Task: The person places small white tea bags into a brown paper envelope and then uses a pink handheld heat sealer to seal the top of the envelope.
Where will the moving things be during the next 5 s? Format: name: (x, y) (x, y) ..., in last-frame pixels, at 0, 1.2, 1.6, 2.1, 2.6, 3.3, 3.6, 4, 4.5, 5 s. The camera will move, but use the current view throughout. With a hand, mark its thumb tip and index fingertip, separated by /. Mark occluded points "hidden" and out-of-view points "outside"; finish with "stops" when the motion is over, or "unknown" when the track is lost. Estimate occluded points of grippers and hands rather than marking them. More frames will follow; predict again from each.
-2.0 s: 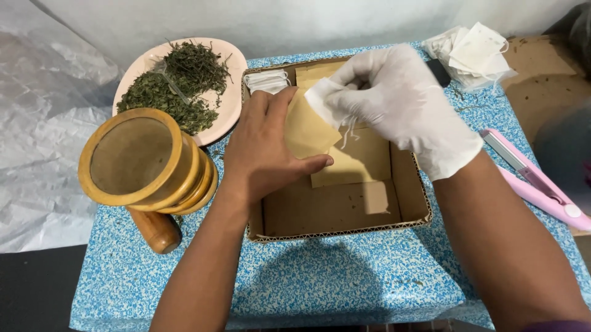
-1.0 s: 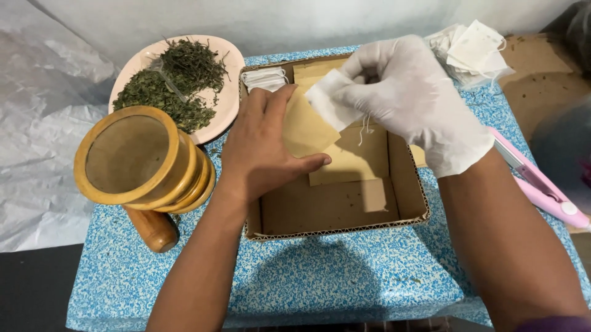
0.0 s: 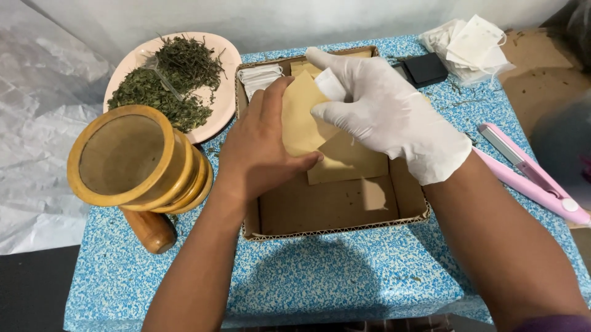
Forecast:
white tea bag with string: (330, 86) (342, 90) hidden hidden hidden hidden hidden hidden hidden hidden
left hand: (321, 158)/(292, 81) (321, 158)/(297, 83) (318, 159)/(295, 90) (319, 153)/(285, 92) (322, 148)/(281, 95) (324, 149)/(280, 102) (325, 149)/(280, 103) (321, 146)/(280, 103) (319, 155)/(286, 91) (328, 149)/(276, 103)
right hand: (318, 110)/(307, 48) (315, 134)/(316, 39) (317, 128)/(312, 37) (314, 124)/(317, 31) (317, 112)/(317, 32) (316, 119)/(311, 35) (333, 98)/(334, 13) (339, 111)/(329, 39) (314, 89)/(318, 20) (348, 90)/(323, 17)

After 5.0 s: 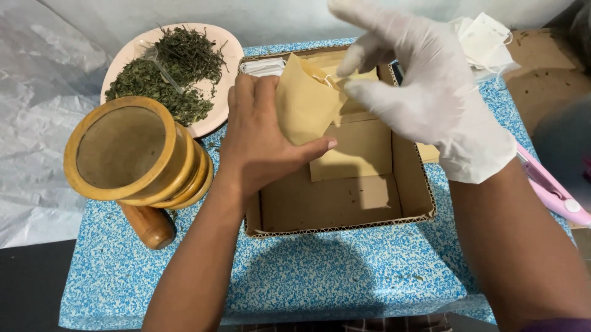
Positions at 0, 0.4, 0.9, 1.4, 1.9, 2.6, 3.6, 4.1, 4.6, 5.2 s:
left hand: (332, 145)/(280, 97) (333, 150)/(284, 100) (333, 148)/(283, 90) (338, 149)/(289, 93) (340, 154)/(285, 89) (321, 148)/(284, 81) (322, 151)/(285, 81) (324, 149)/(286, 82) (328, 160)/(286, 79) (328, 158)/(288, 90)
right hand: (356, 85)/(333, 7) (333, 126)/(301, 35) (338, 106)/(327, 12) (323, 134)/(292, 45) (334, 92)/(319, 18) (318, 117)/(311, 20) (314, 116)/(312, 27) (323, 106)/(310, 34) (309, 126)/(319, 10) (321, 117)/(314, 13)

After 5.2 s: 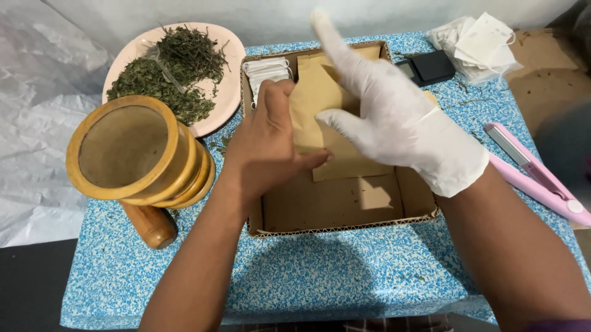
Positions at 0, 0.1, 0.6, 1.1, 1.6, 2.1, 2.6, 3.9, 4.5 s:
small brown paper envelope: (317, 107) (318, 106) (319, 124) (351, 149) (348, 144) (349, 138) (351, 141) (347, 140) (362, 134)
left hand: (331, 158)/(291, 90) (333, 153)/(289, 93) (319, 133)/(287, 69) (334, 127)/(332, 122) (329, 123)/(326, 103) (315, 121)/(312, 102) (323, 136)/(313, 119) (323, 136)/(314, 140) (325, 133)/(307, 133)
right hand: (324, 117)/(318, 13) (326, 109)/outside (331, 112)/(310, 20) (363, 127)/(335, 57) (363, 120)/(348, 54) (361, 111)/(342, 59) (368, 117)/(350, 65) (370, 111)/(350, 60) (376, 114)/(360, 61)

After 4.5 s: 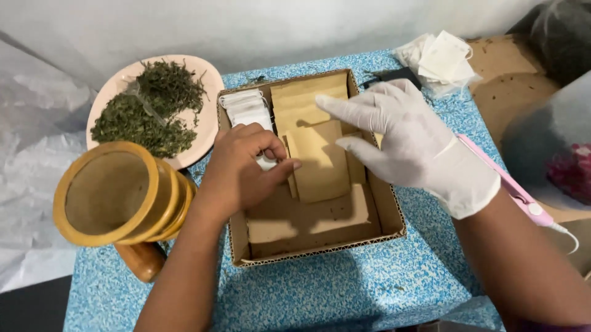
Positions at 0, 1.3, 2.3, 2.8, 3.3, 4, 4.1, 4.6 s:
pink handheld heat sealer: (505, 182) (505, 182) (498, 185) (494, 142) (368, 110) (340, 134) (339, 134) (325, 145)
left hand: (298, 163)/(281, 164) (377, 192)/(354, 107) (455, 186)/(478, 162) (465, 157)/(486, 111) (321, 146)/(283, 92) (304, 151)/(286, 127) (303, 151)/(280, 127) (306, 158)/(282, 131)
right hand: (342, 143)/(320, 99) (373, 160)/(361, 119) (486, 205)/(504, 160) (460, 170)/(496, 103) (382, 131)/(362, 79) (349, 153)/(339, 112) (346, 152)/(339, 115) (333, 161)/(329, 124)

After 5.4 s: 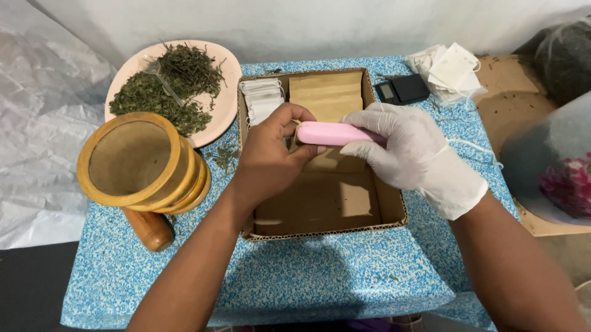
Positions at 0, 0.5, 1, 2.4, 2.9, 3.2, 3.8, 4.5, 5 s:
left hand: (325, 148)/(313, 128) (327, 150)/(323, 136) (331, 157)/(324, 129) (343, 150)/(329, 135) (342, 153)/(328, 136) (338, 150)/(331, 149) (343, 144)/(314, 163) (347, 146)/(320, 160) (341, 156)/(325, 152)
right hand: (342, 147)/(340, 125) (342, 151)/(341, 134) (341, 148)/(340, 126) (341, 145)/(334, 121) (338, 139)/(337, 119) (341, 132)/(340, 121) (343, 143)/(341, 121) (341, 142)/(341, 124) (335, 144)/(337, 131)

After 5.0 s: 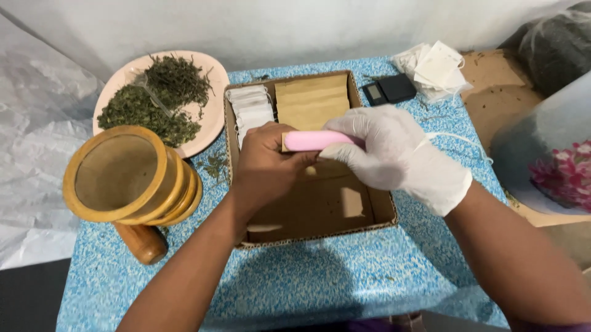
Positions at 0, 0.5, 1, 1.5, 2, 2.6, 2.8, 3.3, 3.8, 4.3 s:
left hand: (328, 157)/(312, 154) (325, 153)/(305, 153) (323, 152)/(303, 153) (323, 151)/(303, 154) (324, 152)/(301, 154) (323, 152)/(301, 154) (322, 150)/(300, 155) (321, 149)/(299, 153) (320, 150)/(300, 153) (322, 151)/(300, 145)
right hand: (320, 145)/(322, 132) (318, 148)/(316, 131) (317, 146)/(312, 128) (309, 144)/(305, 128) (311, 148)/(307, 131) (313, 148)/(310, 133) (312, 148)/(309, 133) (314, 147)/(311, 133) (316, 149)/(313, 135) (314, 150)/(313, 138)

